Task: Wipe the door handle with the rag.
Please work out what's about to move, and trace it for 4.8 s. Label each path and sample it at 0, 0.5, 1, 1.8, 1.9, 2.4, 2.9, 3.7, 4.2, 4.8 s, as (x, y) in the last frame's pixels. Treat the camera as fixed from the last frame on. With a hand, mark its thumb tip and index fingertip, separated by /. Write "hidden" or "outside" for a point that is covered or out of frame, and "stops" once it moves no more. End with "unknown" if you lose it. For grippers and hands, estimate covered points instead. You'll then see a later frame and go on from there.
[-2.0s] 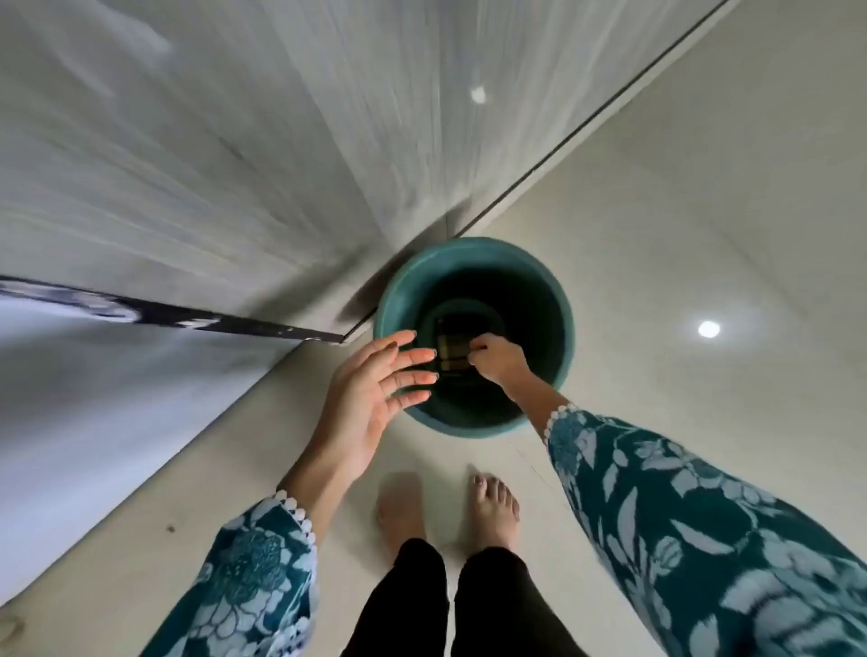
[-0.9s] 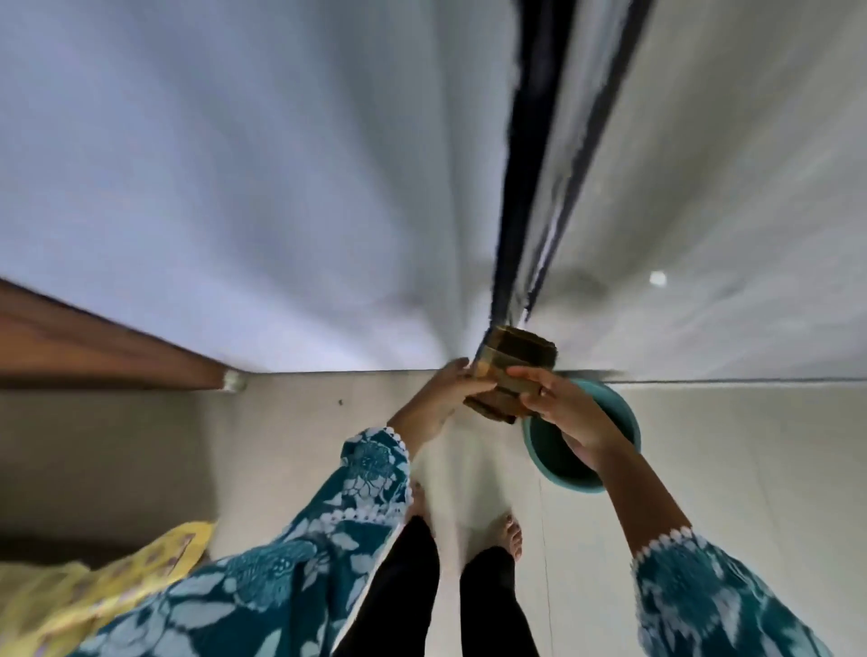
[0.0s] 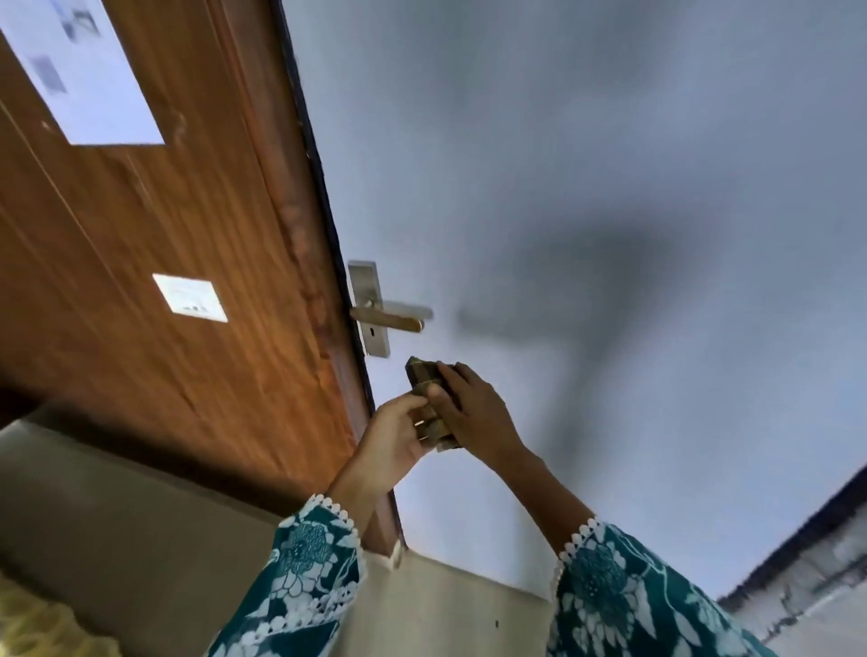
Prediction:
brown and yellow plaid rag: (433, 401) (394, 322) (361, 278) (383, 309) (358, 299) (413, 316) (388, 313) (409, 320) (415, 329) (415, 357)
left hand: (425, 398)/(446, 392) (359, 295)/(385, 309) (272, 269)/(277, 255) (315, 275)/(287, 241) (315, 275)/(288, 241) (314, 279)/(289, 245) stops
right hand: (429, 383)/(433, 361) (385, 322)/(385, 282) (358, 284)/(358, 257) (380, 305)/(374, 294) (349, 297)/(349, 286) (412, 329)/(394, 319) (393, 318)/(375, 310) (406, 333)/(391, 320) (412, 320)/(406, 317) (425, 343)/(428, 324)

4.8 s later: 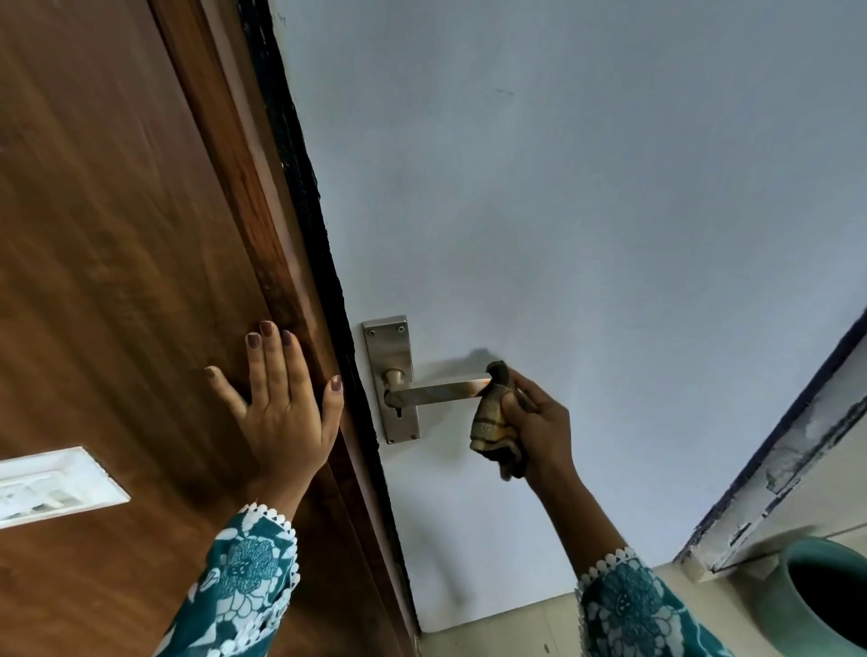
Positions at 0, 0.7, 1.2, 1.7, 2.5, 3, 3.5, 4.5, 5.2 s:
brown and yellow plaid rag: (497, 423) (459, 435) (428, 445) (413, 448) (390, 452) (492, 427) (450, 426) (444, 427) (460, 423)
left hand: (332, 371)/(285, 329) (326, 377)/(285, 328) (314, 379)/(285, 330) stops

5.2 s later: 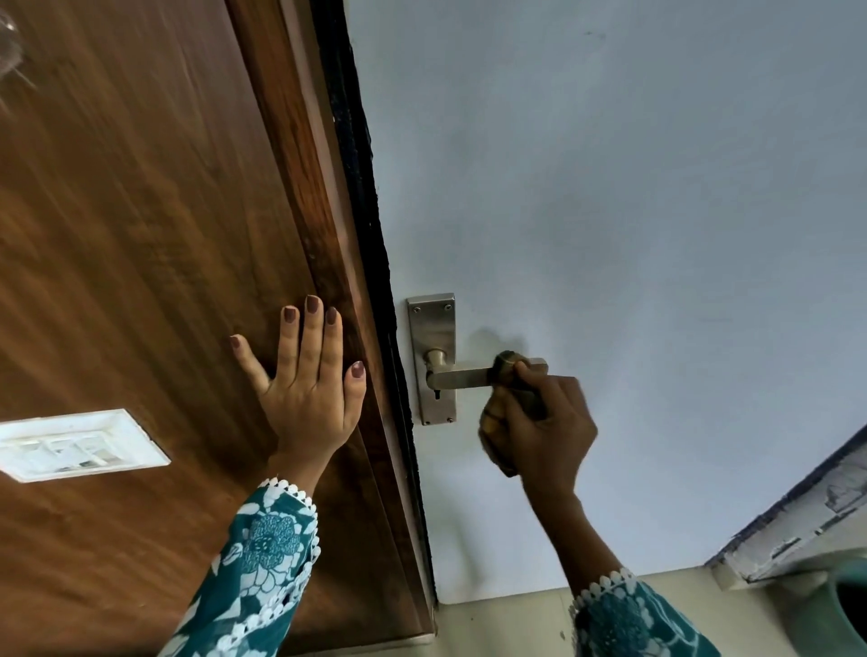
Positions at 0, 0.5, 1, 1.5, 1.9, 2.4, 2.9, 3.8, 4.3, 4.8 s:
brown and yellow plaid rag: (505, 413) (430, 381) (528, 388) (499, 390) (446, 386) (474, 439) (499, 422) (445, 381) (454, 368) (480, 370)
left hand: (353, 358)/(329, 305) (352, 356)/(329, 305) (349, 355)/(326, 303) (350, 356)/(325, 304) (351, 354)/(326, 302) (351, 359)/(326, 306) (478, 424)/(462, 387) (357, 353)/(371, 329) (332, 335)/(328, 298) (369, 315)/(326, 257)
right hand: (504, 397)/(515, 371) (423, 394)/(420, 369) (529, 374)/(504, 359) (505, 377)/(485, 350) (461, 376)/(448, 356) (465, 408)/(455, 372) (493, 376)/(478, 371) (470, 387)/(453, 352) (425, 378)/(419, 343) (474, 372)/(482, 339)

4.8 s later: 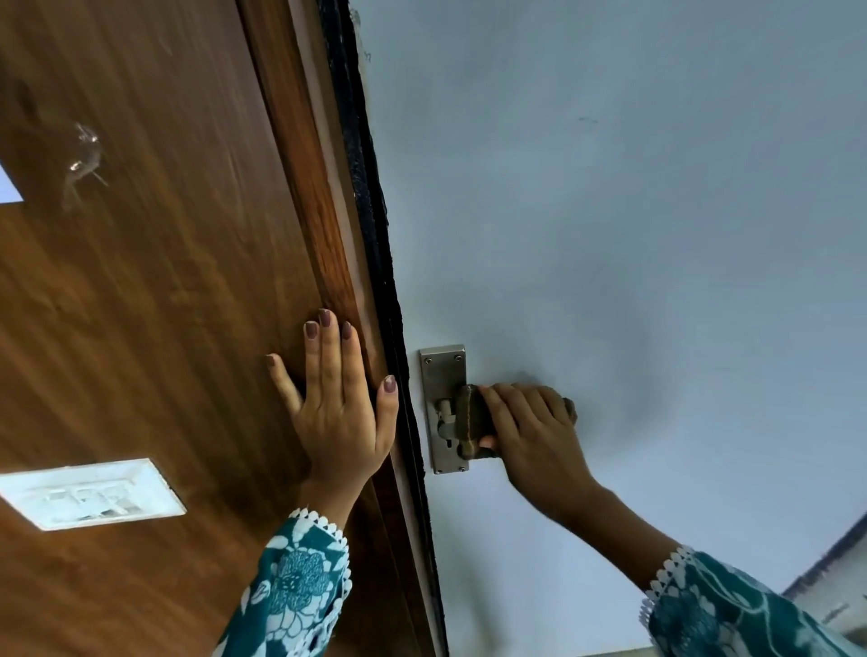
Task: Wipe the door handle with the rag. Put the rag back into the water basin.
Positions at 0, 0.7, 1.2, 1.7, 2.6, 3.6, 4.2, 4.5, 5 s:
brown and yellow plaid rag: (490, 420) (463, 423) (528, 418) (485, 438) (500, 438) (508, 506) (617, 493) (809, 536) outside
left hand: (382, 369)/(344, 317) (379, 374)/(345, 325) (377, 373)/(345, 327) (377, 375)/(345, 329) (375, 374)/(343, 329) (437, 456)/(419, 393) (603, 490)/(611, 473) (800, 522)/(801, 513) outside
right hand: (485, 422)/(492, 388) (467, 422)/(450, 388) (529, 431)/(529, 391) (499, 425)/(494, 406) (510, 426)/(501, 406) (512, 494)/(489, 484) (683, 454)/(631, 470) (848, 548)/(820, 539) outside

